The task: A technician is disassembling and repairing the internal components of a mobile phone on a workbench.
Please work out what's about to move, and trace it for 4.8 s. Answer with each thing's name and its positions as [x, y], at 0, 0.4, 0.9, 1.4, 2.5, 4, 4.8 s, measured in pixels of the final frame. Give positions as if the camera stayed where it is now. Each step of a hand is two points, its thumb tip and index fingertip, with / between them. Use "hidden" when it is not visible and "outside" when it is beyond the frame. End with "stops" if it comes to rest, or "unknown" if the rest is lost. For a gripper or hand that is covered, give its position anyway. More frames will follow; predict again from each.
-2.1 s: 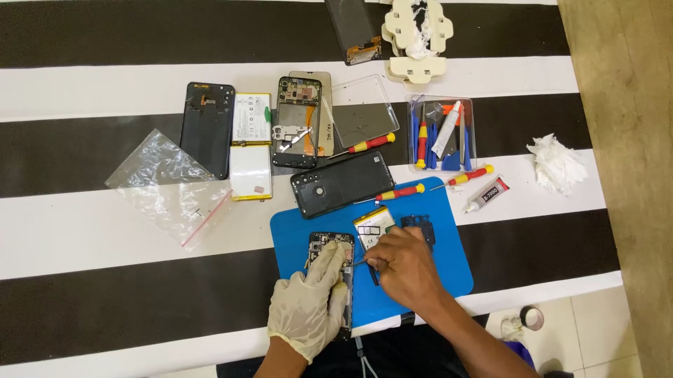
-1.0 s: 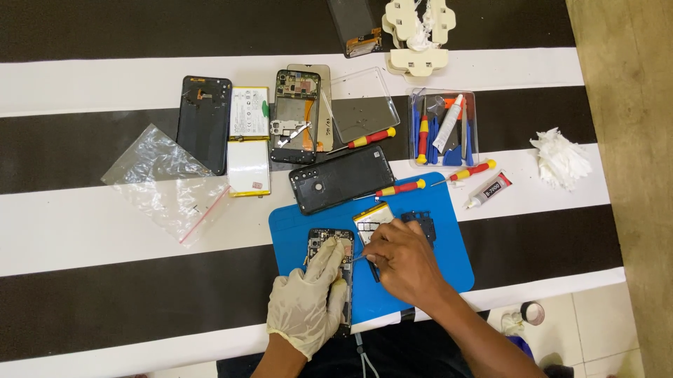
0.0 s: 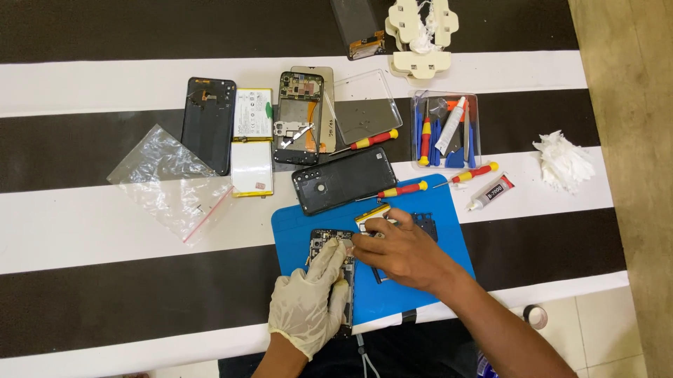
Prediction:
red and yellow screwdriver: [470, 174] [470, 174] [470, 174] [470, 174] [470, 174] [470, 175] [455, 189]
right hand: [364, 249]/[353, 252] [367, 249]/[352, 250] [373, 247]/[360, 250] [377, 247]/[361, 249] [375, 248]/[362, 249] [493, 168]/[507, 167] [461, 191]/[475, 164]

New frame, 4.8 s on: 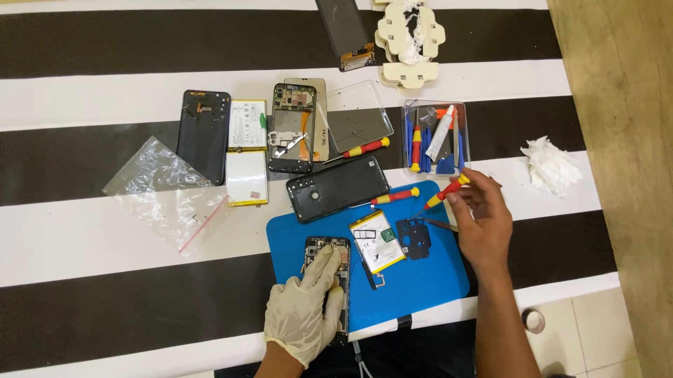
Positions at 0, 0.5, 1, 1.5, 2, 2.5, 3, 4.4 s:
red and yellow screwdriver: [443, 194] [460, 194] stops
red and yellow screwdriver: [389, 197] [390, 197] [409, 211] [362, 238] [357, 237] [364, 239] [366, 240] [370, 239]
right hand: [451, 196]/[463, 169] [409, 204]/[407, 185] [426, 212]/[423, 198] [368, 232]/[367, 209] [360, 232]/[360, 210] [370, 234]/[371, 213] [373, 238]/[373, 220] [378, 236]/[382, 216]

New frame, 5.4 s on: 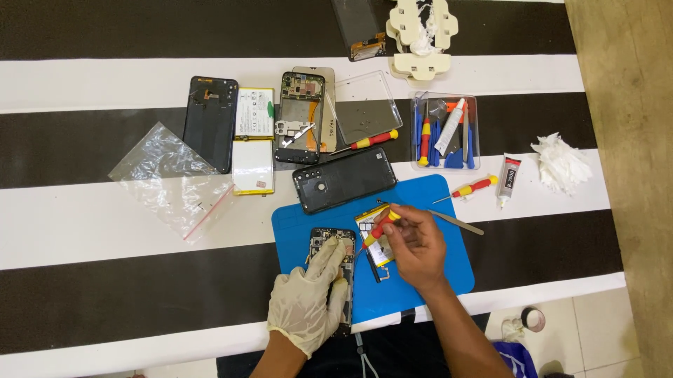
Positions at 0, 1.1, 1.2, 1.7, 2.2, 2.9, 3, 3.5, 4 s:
red and yellow screwdriver: [375, 233] [377, 232] [377, 232] [376, 234] [368, 252] [362, 255] [366, 254] stops
right hand: [387, 229]/[393, 209] [391, 226]/[398, 206] [390, 227]/[397, 206] [389, 234]/[395, 217] [383, 255]/[374, 248] [379, 254]/[366, 249] [377, 252]/[373, 245] [380, 261]/[367, 255] [360, 266]/[377, 246]

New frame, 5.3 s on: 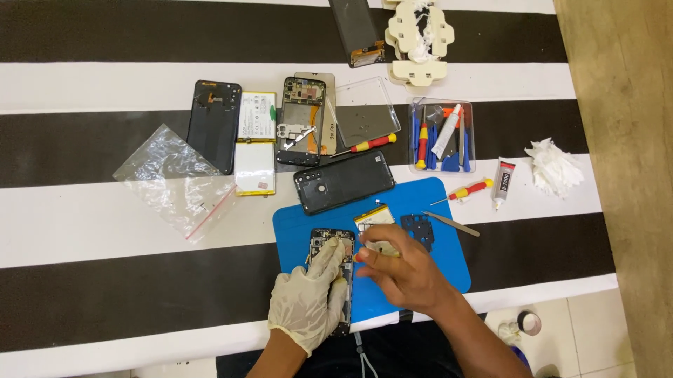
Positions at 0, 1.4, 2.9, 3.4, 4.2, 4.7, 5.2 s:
red and yellow screwdriver: [360, 257] [358, 258] [363, 272] [426, 251] [500, 226] [509, 236] [509, 236]
left hand: [343, 279]/[343, 241] [342, 280]/[342, 240] [342, 281]/[341, 242] [343, 281]/[344, 242] [354, 288]/[349, 256] [334, 264]/[342, 224] [326, 253]/[336, 218]
right hand: [359, 268]/[362, 250] [376, 257]/[359, 253] [376, 261]/[362, 256] [418, 250]/[447, 236] [484, 224]/[504, 197] [441, 239]/[440, 236] [413, 266]/[413, 253]

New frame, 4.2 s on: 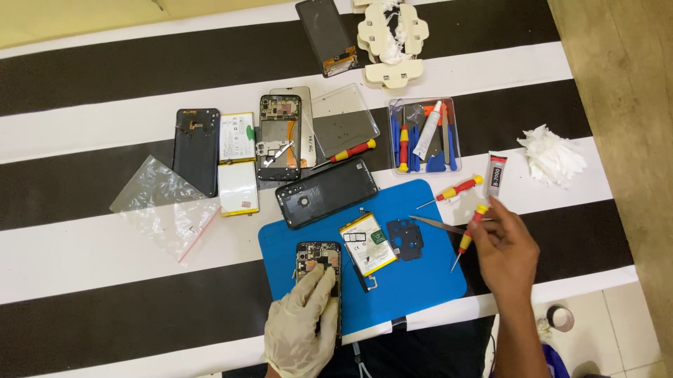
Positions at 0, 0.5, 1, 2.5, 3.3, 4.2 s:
opened phone chassis with exposed circuit board: [319, 293] [319, 296] [318, 297] [285, 288] [292, 277] [297, 284]
white phone battery with yellow edges: [368, 244] [368, 244] [368, 244] [360, 239] [412, 202] [387, 211]
left hand: [336, 301]/[329, 270] [320, 278]/[325, 237] [315, 266]/[322, 229] [266, 259]/[279, 241] [273, 250]/[285, 235] [282, 254]/[293, 241]
right hand: [471, 226]/[490, 195] [425, 245]/[424, 242] [400, 274]/[400, 260] [340, 269]/[353, 246] [419, 203]/[429, 197] [349, 239]/[351, 234]

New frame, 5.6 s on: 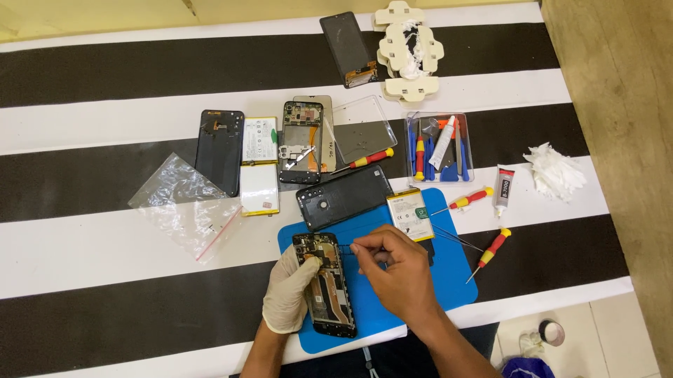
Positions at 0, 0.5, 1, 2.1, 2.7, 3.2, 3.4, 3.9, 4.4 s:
opened phone chassis with exposed circuit board: [324, 286] [323, 286] [318, 290] [302, 302] [304, 304] [317, 298] stops
small black SIM tray: [346, 249] [344, 249] [332, 262] [313, 284] [310, 293] [329, 276] [335, 272] [340, 271] [337, 264]
left hand: [317, 257]/[322, 241] [316, 258]/[320, 243] [307, 259]/[310, 248] [290, 275]/[305, 268] [293, 278]/[307, 270] [311, 269]/[312, 265] [315, 266]/[316, 262] stops
right hand: [355, 249]/[354, 246] [352, 246]/[351, 245] [335, 271]/[333, 254] [325, 295]/[330, 288] [313, 306]/[324, 304] [336, 286]/[341, 286] [342, 280]/[346, 280] [348, 278]/[352, 281] [341, 269]/[347, 275]

